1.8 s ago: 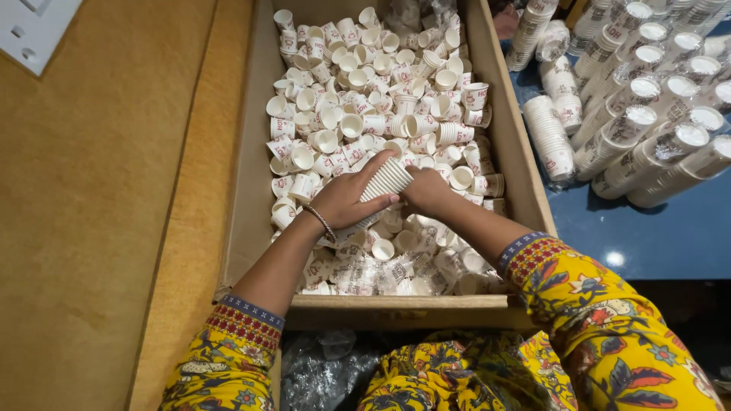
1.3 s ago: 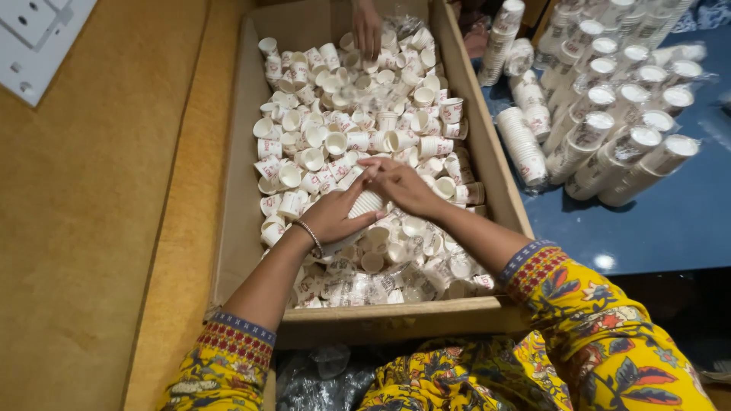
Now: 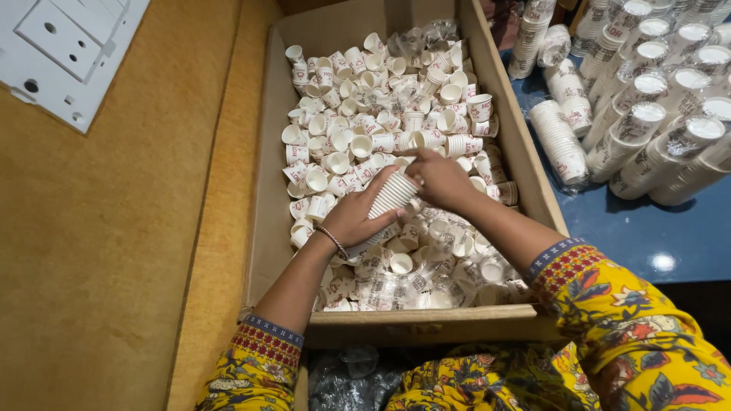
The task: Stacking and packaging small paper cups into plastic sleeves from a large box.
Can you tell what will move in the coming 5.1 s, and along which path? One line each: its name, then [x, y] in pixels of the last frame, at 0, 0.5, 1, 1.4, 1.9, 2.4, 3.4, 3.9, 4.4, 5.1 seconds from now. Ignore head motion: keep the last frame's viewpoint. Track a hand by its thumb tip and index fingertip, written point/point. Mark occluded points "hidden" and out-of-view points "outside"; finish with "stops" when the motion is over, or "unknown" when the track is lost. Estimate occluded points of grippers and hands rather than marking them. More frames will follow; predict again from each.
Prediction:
tall stack of white paper cups: [383, 205] [383, 210] [371, 209] [372, 215] [368, 220] [658, 182] [650, 200] stops
clear printed plastic sleeve: hidden hidden hidden hidden hidden hidden [341, 375] [419, 342] [568, 266] [538, 167]
left hand: [399, 213]/[393, 163] [406, 212]/[398, 161] [380, 193]/[373, 149] [381, 193]/[375, 155] [364, 183]/[382, 179] [349, 358]/[343, 370] [341, 364]/[332, 361] [393, 315]/[358, 290] [625, 211]/[624, 216] [569, 199]/[572, 194]
right hand: [407, 184]/[411, 179] [396, 174]/[389, 182] [386, 248]/[370, 186] [378, 253]/[356, 192] [377, 250]/[353, 220] [686, 205]/[634, 160] [627, 233]/[673, 205] [709, 236]/[724, 227] [635, 230]/[640, 207] [652, 214]/[614, 199]

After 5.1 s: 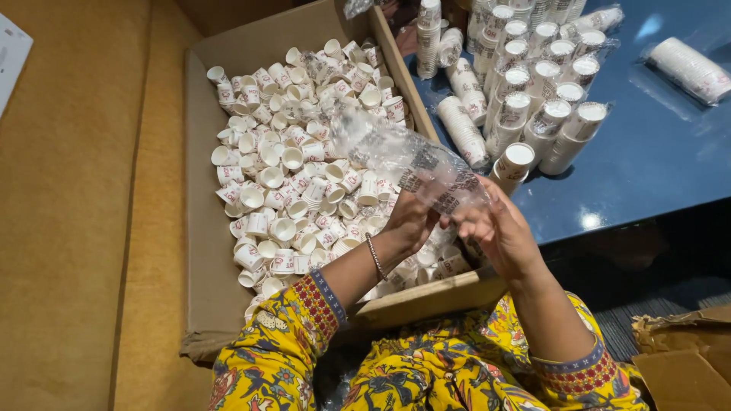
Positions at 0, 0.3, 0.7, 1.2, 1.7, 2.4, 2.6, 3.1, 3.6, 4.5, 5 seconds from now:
tall stack of white paper cups: [509, 170] [509, 170] [509, 170] [509, 170] [509, 170] [509, 170] [509, 170] [514, 180] [554, 175] [436, 277] [402, 290]
clear printed plastic sleeve: [409, 162] [421, 172] [446, 154] [419, 166] [432, 186] [492, 116] [513, 128] [529, 150] [585, 155] [436, 275] [401, 288]
left hand: [441, 186]/[446, 181] [446, 197]/[449, 194] [448, 196]/[447, 191] [443, 190]/[447, 174] [447, 190]/[453, 181] [499, 148]/[501, 139] [490, 147]/[492, 141] [501, 162]/[494, 167] [525, 158]/[521, 169] [405, 193]/[400, 193] [422, 213]/[416, 211]
right hand: [495, 190]/[470, 181] [499, 199]/[467, 194] [477, 216]/[451, 212] [506, 194]/[480, 196] [482, 208]/[477, 207] [545, 152]/[553, 142] [533, 169]/[534, 159] [524, 188]/[525, 179] [564, 181]/[565, 163] [424, 200]/[415, 184] [425, 218]/[416, 215]

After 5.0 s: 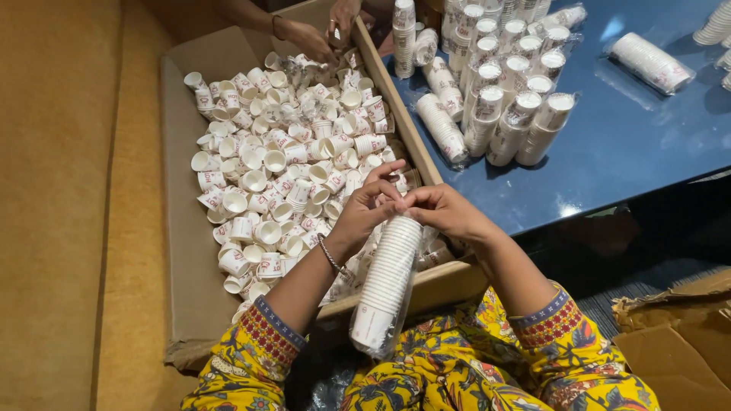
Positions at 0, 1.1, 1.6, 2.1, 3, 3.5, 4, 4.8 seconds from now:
tall stack of white paper cups: [387, 283] [395, 245] [406, 257] [393, 236] [549, 171] [535, 139] [536, 126] [523, 136]
clear printed plastic sleeve: [387, 283] [396, 245] [407, 258] [393, 237] [549, 171] [535, 139] [536, 126] [523, 136]
left hand: [403, 207]/[397, 207] [415, 229]/[418, 195] [418, 215]/[408, 195] [379, 179]/[395, 183] [411, 199]/[425, 199] [429, 225]/[435, 215] [432, 231]/[437, 220] [294, 197]/[298, 188]
right hand: [407, 214]/[398, 212] [428, 182]/[417, 181] [421, 197]/[415, 197] [398, 229]/[390, 181] [509, 192]/[533, 174] [509, 169]/[547, 158] [516, 164]/[542, 160] [388, 210]/[398, 191]

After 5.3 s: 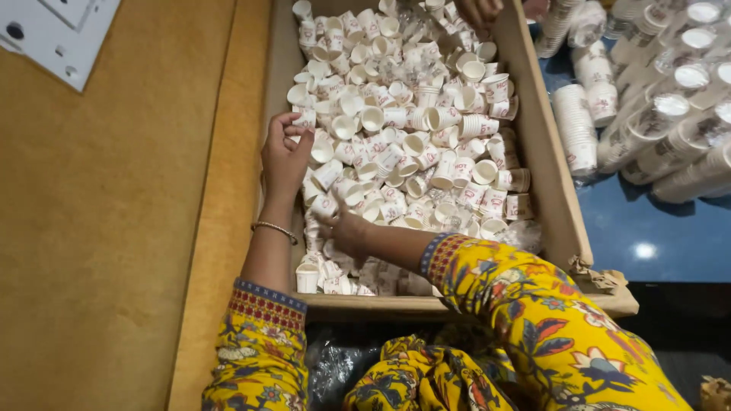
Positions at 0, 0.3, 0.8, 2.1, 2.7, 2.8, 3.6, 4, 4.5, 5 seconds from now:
short stack of white paper cups: hidden hidden [394, 196] [391, 168] [390, 157] [392, 165] [399, 183] [396, 171] [392, 159] [410, 177]
left hand: [312, 133]/[298, 118] [324, 159]/[293, 132] [397, 212]/[398, 181] [416, 186]/[398, 158] [412, 177]/[400, 128] [418, 186]/[409, 147] [415, 200]/[412, 173] [426, 189]/[409, 134] [423, 167]/[400, 150] [436, 190]/[422, 169]
right hand: [359, 272]/[335, 254] [422, 232]/[413, 205] [435, 205]/[447, 195] [415, 169]/[414, 153] [404, 156]/[402, 161] [401, 168]/[400, 177] [440, 169]/[439, 164] [432, 143]/[431, 137] [423, 179]/[425, 151] [440, 227]/[440, 205]

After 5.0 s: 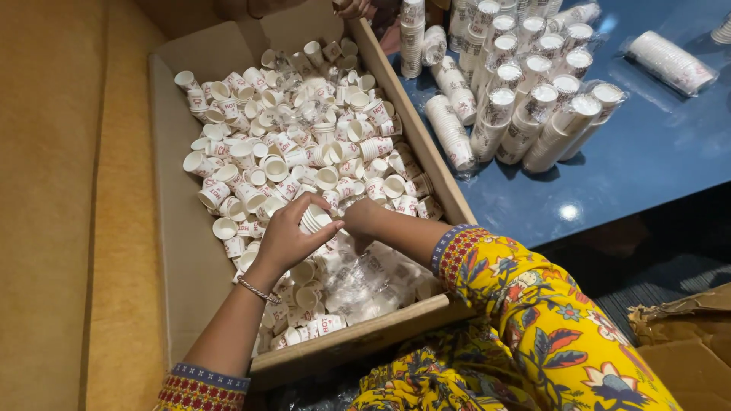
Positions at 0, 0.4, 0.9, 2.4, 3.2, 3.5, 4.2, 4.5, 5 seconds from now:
short stack of white paper cups: [313, 221] [295, 208] [304, 211] [292, 218] [310, 231] [309, 228] [300, 219] [296, 223] [298, 214]
left hand: [340, 227]/[323, 211] [326, 210]/[293, 179] [325, 228]/[291, 169] [321, 218]/[297, 210] [337, 242]/[326, 223] [334, 235]/[319, 211] [328, 224]/[292, 175] [329, 229]/[298, 172] [325, 225]/[300, 187]
right hand: [369, 253]/[364, 232] [339, 205]/[328, 174] [326, 198]/[296, 167] [305, 184]/[292, 174] [386, 236]/[388, 218] [355, 204]/[356, 198] [323, 190]/[322, 183] [321, 200]/[317, 194] [313, 226]/[312, 223]

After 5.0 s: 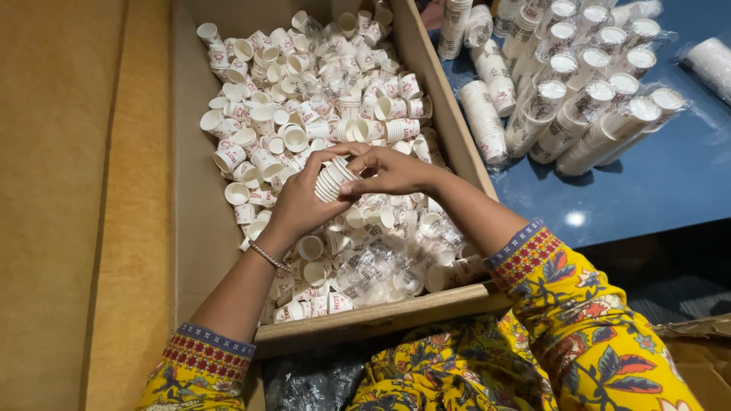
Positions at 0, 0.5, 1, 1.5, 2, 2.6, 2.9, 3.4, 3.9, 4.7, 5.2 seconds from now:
short stack of white paper cups: [331, 183] [342, 191] [353, 205] [335, 193] [334, 197] [326, 196] [316, 195] [310, 204] [322, 195] [352, 225] [345, 207]
left hand: [357, 198]/[335, 155] [365, 201]/[353, 164] [362, 225]/[374, 190] [356, 205]/[348, 175] [360, 211]/[341, 153] [322, 158]/[337, 164] [306, 161]/[330, 159] [308, 164]/[325, 153] [314, 159]/[333, 166] [372, 236]/[368, 217] [368, 223]/[354, 193]
right hand: [346, 197]/[344, 194] [353, 173]/[339, 181] [356, 198]/[351, 172] [377, 177]/[376, 168] [342, 188]/[342, 174] [378, 201]/[365, 188] [370, 194]/[374, 163] [316, 159]/[300, 148] [394, 192]/[382, 158] [400, 164]/[399, 164] [404, 162]/[401, 160]

